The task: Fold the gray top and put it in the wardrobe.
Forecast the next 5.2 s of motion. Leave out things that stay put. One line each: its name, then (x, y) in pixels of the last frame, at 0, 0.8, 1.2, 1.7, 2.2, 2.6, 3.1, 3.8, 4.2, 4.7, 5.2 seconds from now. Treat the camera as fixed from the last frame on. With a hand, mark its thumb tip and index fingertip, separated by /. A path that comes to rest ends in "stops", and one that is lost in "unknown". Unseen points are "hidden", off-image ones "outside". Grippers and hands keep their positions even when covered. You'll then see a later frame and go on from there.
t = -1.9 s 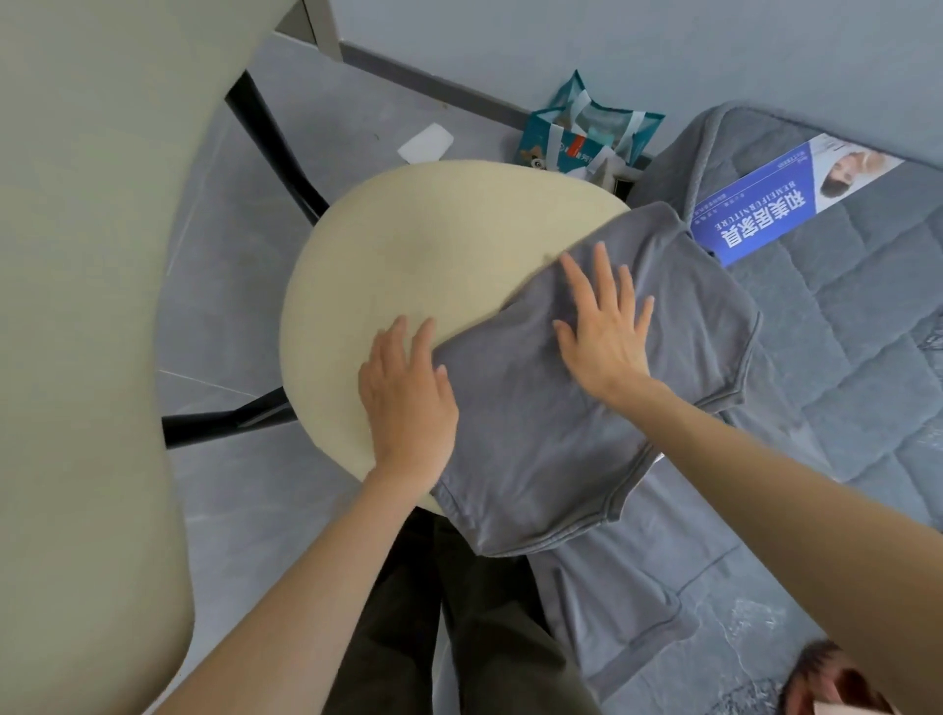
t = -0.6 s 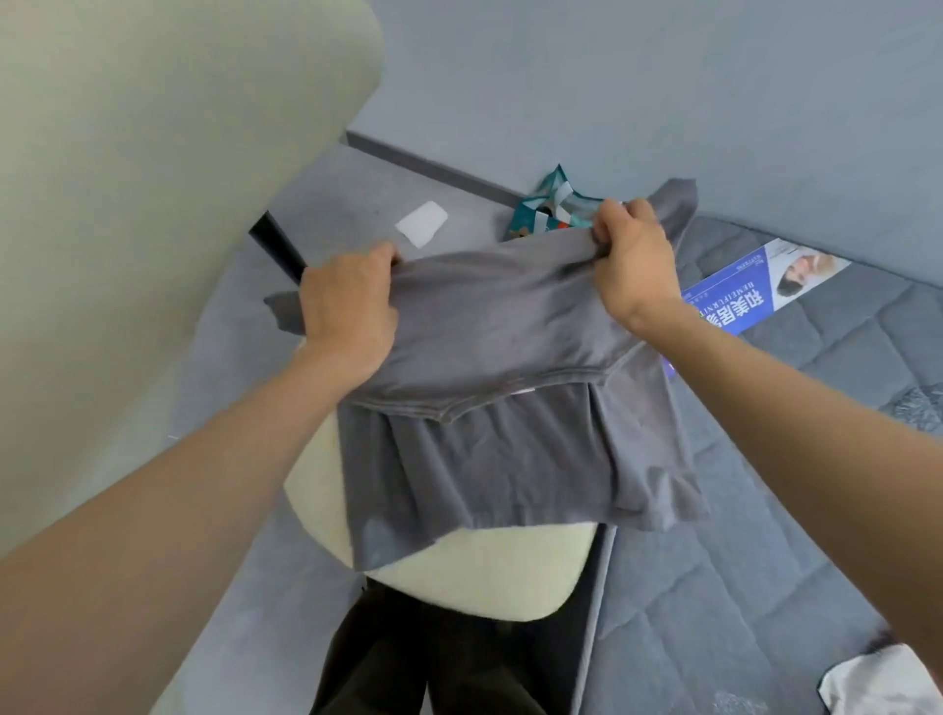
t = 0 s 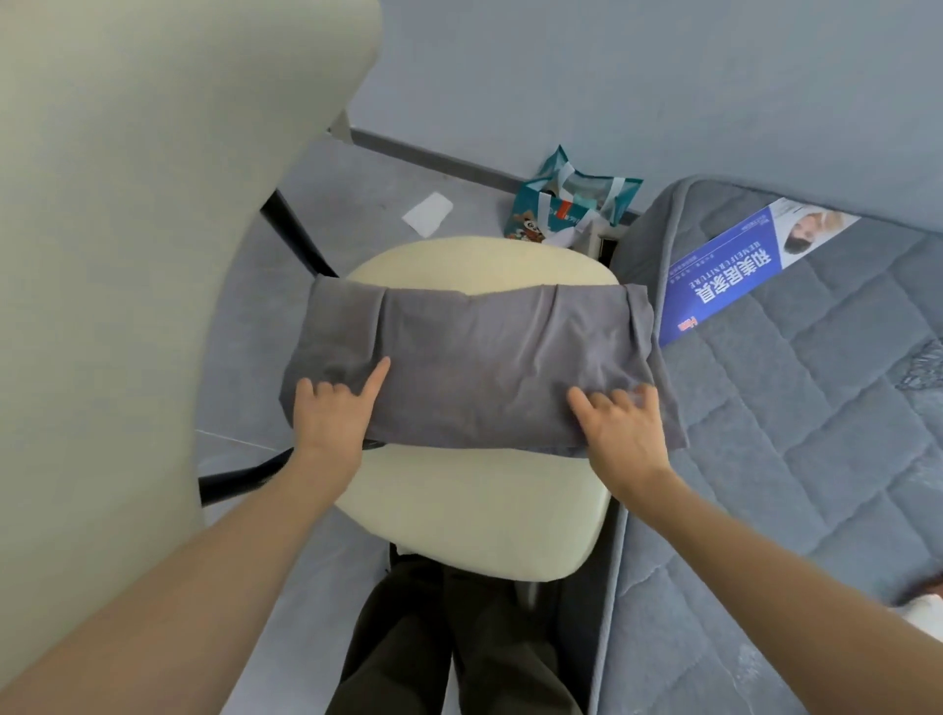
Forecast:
gray top: (483, 369) (483, 377) (485, 377) (491, 370) (486, 376) (495, 368) (491, 366) (480, 377) (501, 420) (499, 424) (492, 455)
left hand: (351, 417)/(388, 341) (358, 295)/(335, 285) (312, 278)/(313, 284) (502, 324)/(510, 279) (543, 330)/(532, 285) (545, 332)/(537, 284) (505, 356)/(502, 312) (435, 347)/(408, 333) (454, 359)/(420, 367) (488, 302)/(462, 291) (461, 387)/(475, 321)
right hand: (606, 436)/(577, 397) (489, 328)/(480, 285) (498, 312)/(507, 308) (638, 307)/(648, 290) (634, 299)/(639, 309) (690, 304)/(712, 304) (540, 357)/(551, 312) (557, 428)/(533, 402) (593, 354)/(612, 334) (577, 368)/(605, 324) (567, 423)/(590, 353)

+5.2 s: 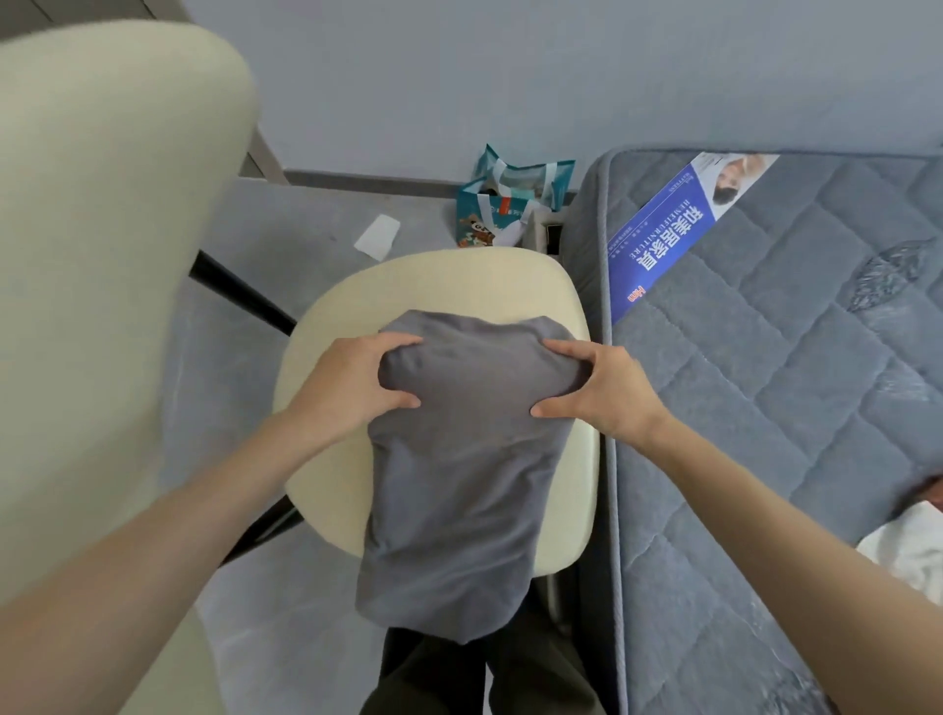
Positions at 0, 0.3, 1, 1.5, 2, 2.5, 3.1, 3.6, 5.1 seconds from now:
gray top: (464, 464) (468, 357) (487, 426) (486, 430) (481, 433) (485, 433) (486, 441) (518, 476) hidden
left hand: (420, 405)/(421, 337) (392, 289)/(360, 259) (388, 499)/(400, 484) (395, 388)/(403, 402) (410, 416)/(384, 421) (460, 426)/(435, 381) (428, 410)/(393, 399) (395, 449)/(356, 417) unknown
right hand: (529, 417)/(540, 344) (569, 292)/(576, 268) (573, 503)/(597, 481) (552, 381)/(592, 363) (553, 416)/(576, 379) (493, 424)/(511, 377) (510, 417)/(563, 367) (584, 460)/(661, 365) unknown

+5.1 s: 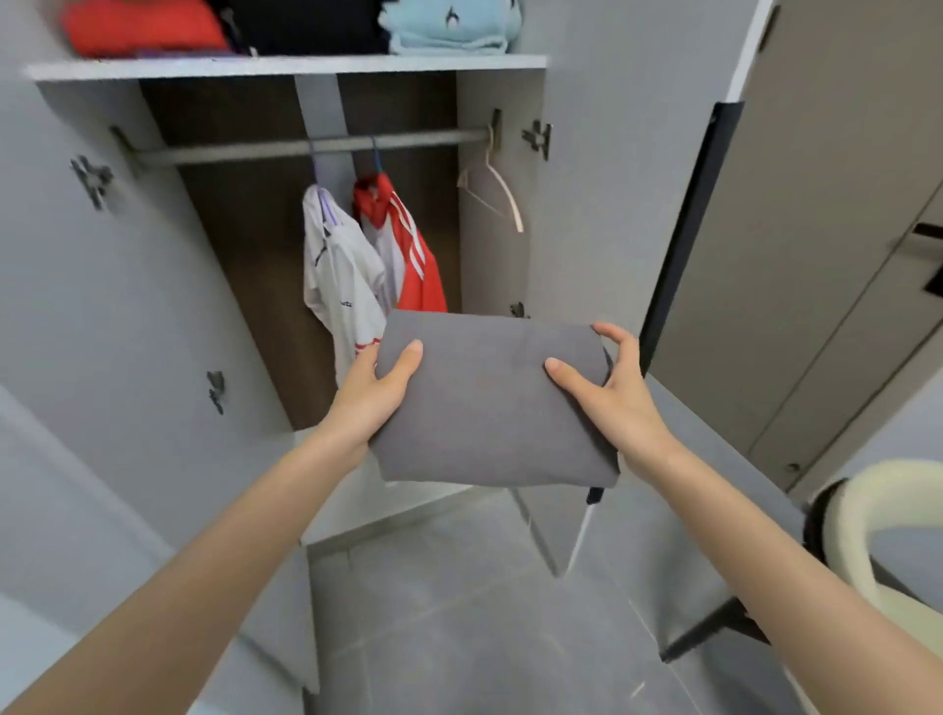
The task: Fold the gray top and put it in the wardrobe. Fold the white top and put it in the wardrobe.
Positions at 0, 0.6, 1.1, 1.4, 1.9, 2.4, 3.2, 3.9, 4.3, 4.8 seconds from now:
gray top: (494, 401) (365, 63) outside outside outside (149, 16) outside outside outside hidden
left hand: (417, 339)/(420, 351) outside/(281, 19) outside outside outside outside outside (328, 12)/outside (408, 163)/(420, 143) (704, 398)/(720, 379)
right hand: (549, 357)/(592, 322) outside outside outside outside outside outside (412, 34)/(404, 24) (504, 182)/(494, 169) (816, 481)/(804, 455)

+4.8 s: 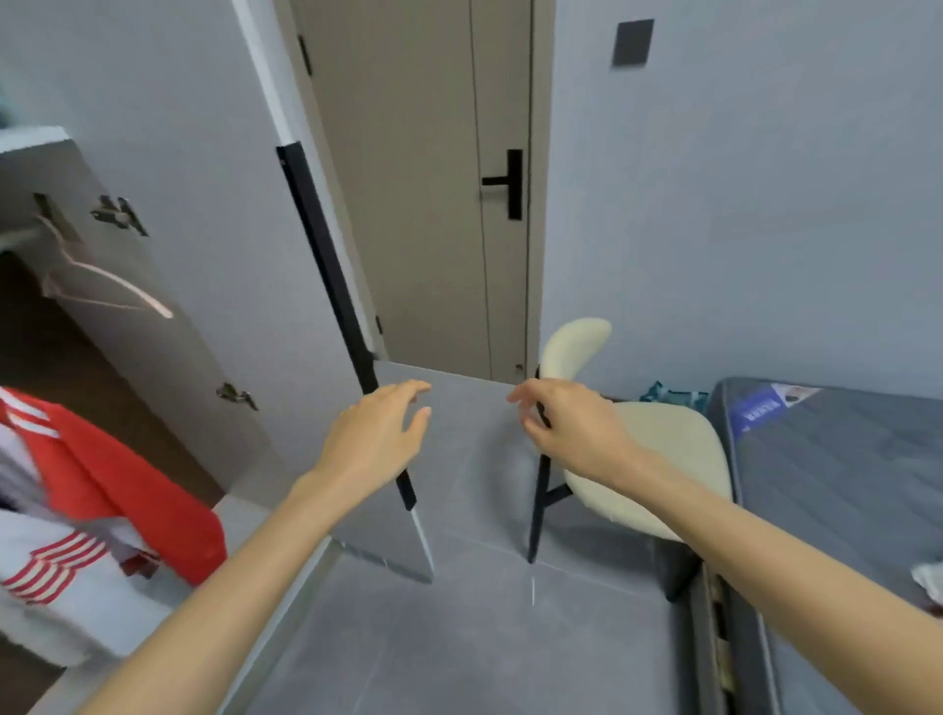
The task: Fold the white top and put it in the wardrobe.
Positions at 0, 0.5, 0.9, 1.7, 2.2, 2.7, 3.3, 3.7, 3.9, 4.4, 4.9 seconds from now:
white top: (930, 582) (930, 582) (930, 582) (930, 582) outside outside outside (902, 510) (831, 484) (766, 440) (788, 448)
left hand: (427, 400)/(430, 375) (762, 479)/(757, 460) (913, 551)/(915, 539) outside/(936, 705) outside (916, 620)/(921, 617) (776, 497)/(795, 487) (851, 464)/(848, 454) (825, 424)/(834, 414) (741, 341)/(739, 335) (789, 407)/(795, 388)
right hand: (522, 409)/(508, 395) (882, 545)/(859, 528) outside outside outside outside outside (875, 428)/(886, 442) (872, 477)/(868, 442) (882, 476)/(861, 471) (807, 365)/(795, 365)

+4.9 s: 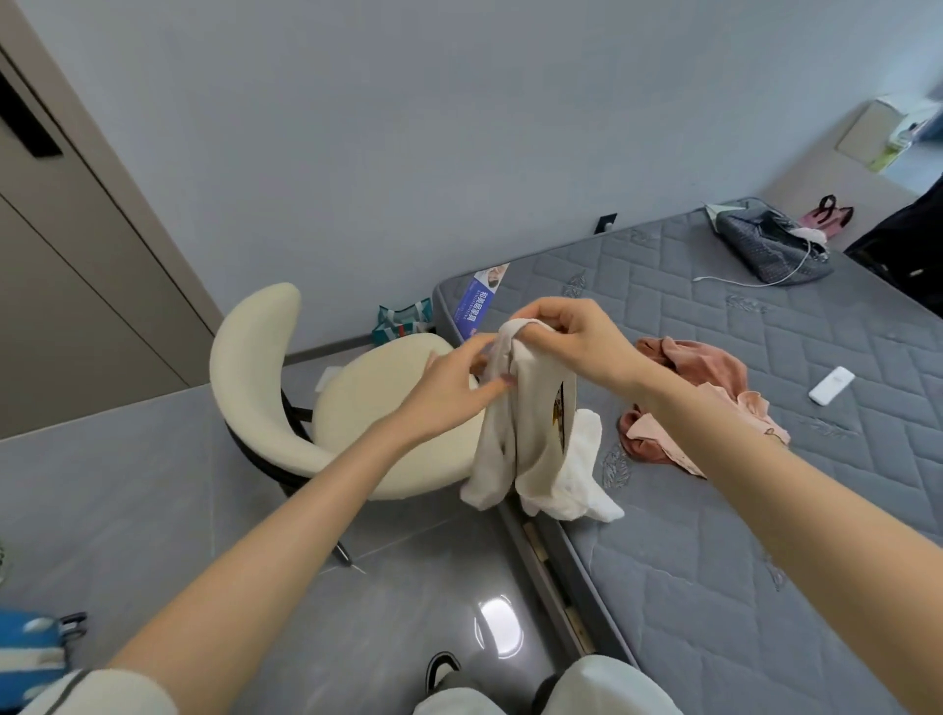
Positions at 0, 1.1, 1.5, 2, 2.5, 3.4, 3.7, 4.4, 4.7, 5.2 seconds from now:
white top: (533, 435) (457, 419) (479, 441) (493, 474) (492, 459) (463, 358) (454, 364) (449, 380) (445, 377) (452, 391)
left hand: (515, 378)/(510, 344) (419, 275)/(438, 282) (353, 341)/(358, 352) (431, 411)/(433, 434) (391, 332)/(381, 346) (380, 299)/(383, 298) (386, 312)/(384, 309) (380, 380)/(396, 366) (379, 374)/(404, 347) (367, 348)/(364, 352)
right hand: (516, 327)/(506, 335) (540, 422)/(533, 424) (607, 341)/(608, 355) (608, 356)/(630, 392) (595, 326)/(617, 354) (523, 267)/(519, 274) (503, 276)/(499, 280) (420, 390)/(423, 390) (420, 383)/(423, 381) (429, 340)/(439, 344)

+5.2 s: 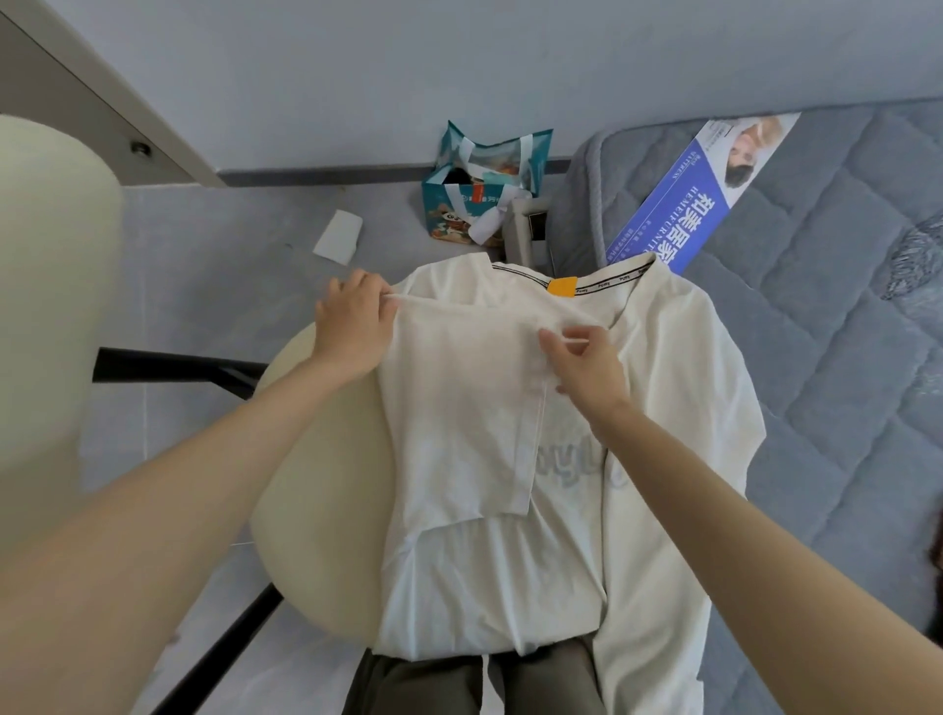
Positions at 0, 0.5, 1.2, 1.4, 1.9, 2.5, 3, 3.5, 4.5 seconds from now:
white top: (553, 464) (552, 470) (576, 469) (586, 483) (616, 494) (710, 498) (698, 505) (582, 481) (559, 464)
left hand: (388, 294)/(379, 296) (381, 309)/(382, 282) (694, 413)/(718, 387) (766, 437)/(781, 421) (779, 451)/(792, 423) (938, 420)/outside (849, 392)/(859, 394) (569, 349)/(572, 336) (505, 328)/(509, 311)
right hand: (541, 330)/(559, 332) (576, 386)/(581, 378) (703, 497)/(728, 517) (762, 493)/(793, 516) (832, 569)/(852, 584) (921, 553)/(939, 563) (872, 536)/(896, 519) (643, 486)/(631, 473) (613, 359)/(610, 351)

